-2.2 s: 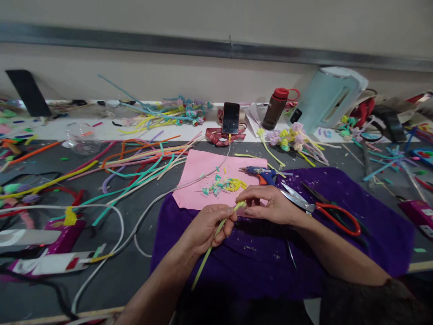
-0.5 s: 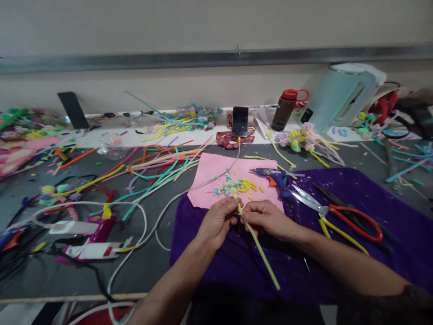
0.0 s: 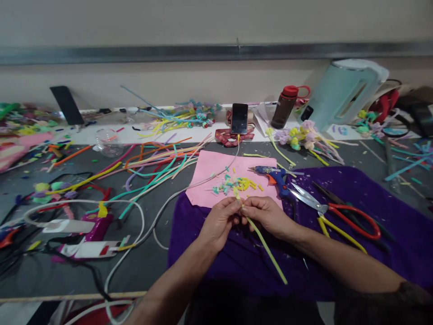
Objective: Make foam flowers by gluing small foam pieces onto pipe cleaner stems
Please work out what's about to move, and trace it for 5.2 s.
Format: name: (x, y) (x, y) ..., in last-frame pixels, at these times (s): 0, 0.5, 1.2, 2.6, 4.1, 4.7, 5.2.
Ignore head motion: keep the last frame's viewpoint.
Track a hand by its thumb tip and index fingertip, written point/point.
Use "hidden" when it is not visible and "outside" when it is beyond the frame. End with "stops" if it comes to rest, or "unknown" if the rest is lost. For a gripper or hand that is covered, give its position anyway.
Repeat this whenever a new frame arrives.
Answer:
light green pipe cleaner stem: (262, 239) (259, 233) (238, 249) (238, 246) (246, 231) stops
blue hot glue gun: (272, 174) (272, 174) (272, 174) (274, 172) (277, 189) (277, 192) (275, 194)
right hand: (242, 210)/(244, 219) (242, 210)/(243, 221) (283, 178)/(281, 183) (274, 182)/(286, 186) (284, 211)/(285, 222) (283, 213)/(279, 219) (281, 215)/(285, 226)

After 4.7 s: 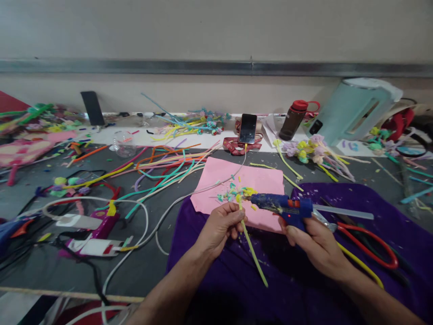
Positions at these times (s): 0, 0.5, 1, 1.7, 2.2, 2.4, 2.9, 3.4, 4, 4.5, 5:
light green pipe cleaner stem: (250, 244) (250, 243) (251, 246) (251, 246) (250, 244) (249, 243) (245, 249) (245, 251) (250, 253) (249, 258) (248, 264)
blue hot glue gun: (284, 206) (283, 208) (283, 206) (281, 208) (288, 184) (279, 183) (273, 187) (269, 186) stops
left hand: (246, 211)/(243, 217) (245, 210)/(243, 216) (245, 211)/(244, 218) (245, 211)/(244, 218) (244, 209)/(242, 214) (244, 210)/(241, 216) (242, 210)/(240, 216) (242, 209)/(241, 218) (248, 212)/(248, 222) (250, 215)/(247, 221) (251, 220)/(248, 225)
right hand: (290, 229)/(285, 234) (288, 231)/(291, 243) (289, 228)/(292, 240) (288, 231)/(291, 243) (290, 193)/(288, 192) (283, 189)/(282, 186) (283, 193)/(285, 191) (256, 205)/(257, 204) (255, 214)/(249, 216) (253, 213)/(255, 222) (253, 214)/(256, 222)

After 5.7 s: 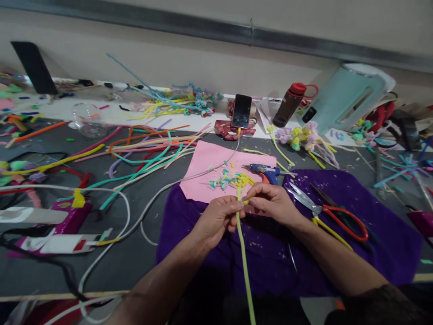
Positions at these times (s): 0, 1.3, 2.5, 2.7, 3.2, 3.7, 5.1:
light green pipe cleaner stem: (243, 251) (216, 251) (216, 253) (216, 254) (213, 250) (209, 245) (232, 236)
left hand: (245, 205)/(241, 211) (250, 212)/(249, 219) (252, 212)/(246, 220) (252, 212)/(246, 220) (246, 206)/(247, 214) (246, 211)/(248, 220) (240, 199)/(247, 200)
right hand: (251, 201)/(250, 202) (259, 197)/(258, 201) (258, 203)/(259, 206) (258, 203)/(259, 206) (266, 189)/(260, 190) (255, 214)/(246, 195) (244, 211)/(242, 221)

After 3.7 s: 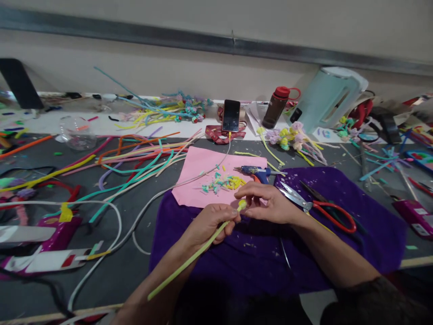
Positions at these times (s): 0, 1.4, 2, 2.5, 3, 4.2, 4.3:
light green pipe cleaner stem: (201, 250) (224, 239) (232, 241) (230, 241) (209, 248) (211, 242) (210, 246)
left hand: (237, 213)/(240, 222) (231, 202)/(237, 202) (234, 204)/(236, 214) (233, 202)/(235, 206) (234, 204)/(232, 208) (230, 199)/(229, 205) (229, 199)/(229, 205)
right hand: (245, 215)/(236, 197) (234, 213)/(233, 223) (231, 218)/(235, 226) (245, 199)/(248, 210) (266, 174)/(265, 181) (251, 190)/(249, 191) (248, 191)/(247, 192)

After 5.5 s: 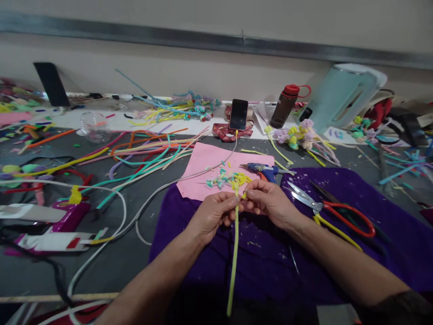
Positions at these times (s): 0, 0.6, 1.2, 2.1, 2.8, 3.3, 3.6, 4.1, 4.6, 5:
light green pipe cleaner stem: (235, 249) (237, 253) (236, 254) (235, 250) (233, 252) (229, 254) (225, 251) (221, 248) (231, 239) (231, 239)
blue hot glue gun: (263, 172) (263, 172) (263, 172) (263, 172) (262, 172) (270, 156) (288, 151) (286, 175) (286, 187) (285, 187)
small yellow foam piece: (244, 195) (243, 197) (242, 202) (244, 200) (242, 197) (239, 198) (237, 198) (233, 202) (240, 200) (241, 199)
left hand: (241, 198)/(242, 206) (242, 198)/(239, 210) (245, 202)/(239, 211) (242, 199)/(239, 210) (239, 195)/(236, 209) (237, 196)/(235, 206) (234, 197)/(234, 203) (232, 198)/(230, 211) (236, 196)/(236, 202) (238, 197)/(235, 204)
right hand: (246, 192)/(247, 193) (251, 189)/(252, 190) (245, 199)/(248, 204) (247, 200)/(248, 206) (265, 181)/(276, 182) (279, 170)/(277, 163) (289, 173)/(283, 166) (285, 201)/(278, 191) (288, 210)/(279, 218) (286, 210)/(278, 212)

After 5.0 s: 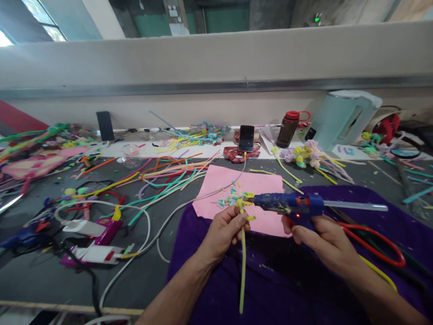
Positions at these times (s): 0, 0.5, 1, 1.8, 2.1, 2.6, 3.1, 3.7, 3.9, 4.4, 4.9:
light green pipe cleaner stem: (244, 256) (243, 257) (243, 257) (242, 257) (241, 256) (241, 256) (241, 257) (240, 257) (241, 257) (239, 265) (239, 267)
blue hot glue gun: (292, 206) (291, 206) (288, 207) (287, 207) (285, 209) (284, 211) (286, 210) (285, 211) (285, 210) (286, 189) (277, 189)
right hand: (294, 228)/(287, 231) (293, 228)/(287, 231) (291, 228)/(286, 232) (291, 228)/(287, 235) (289, 230)/(287, 236) (290, 232)/(285, 233) (290, 230)/(287, 232) (289, 231)/(286, 233) (289, 231)/(287, 233) (289, 199)/(287, 199) (275, 193)/(274, 190)

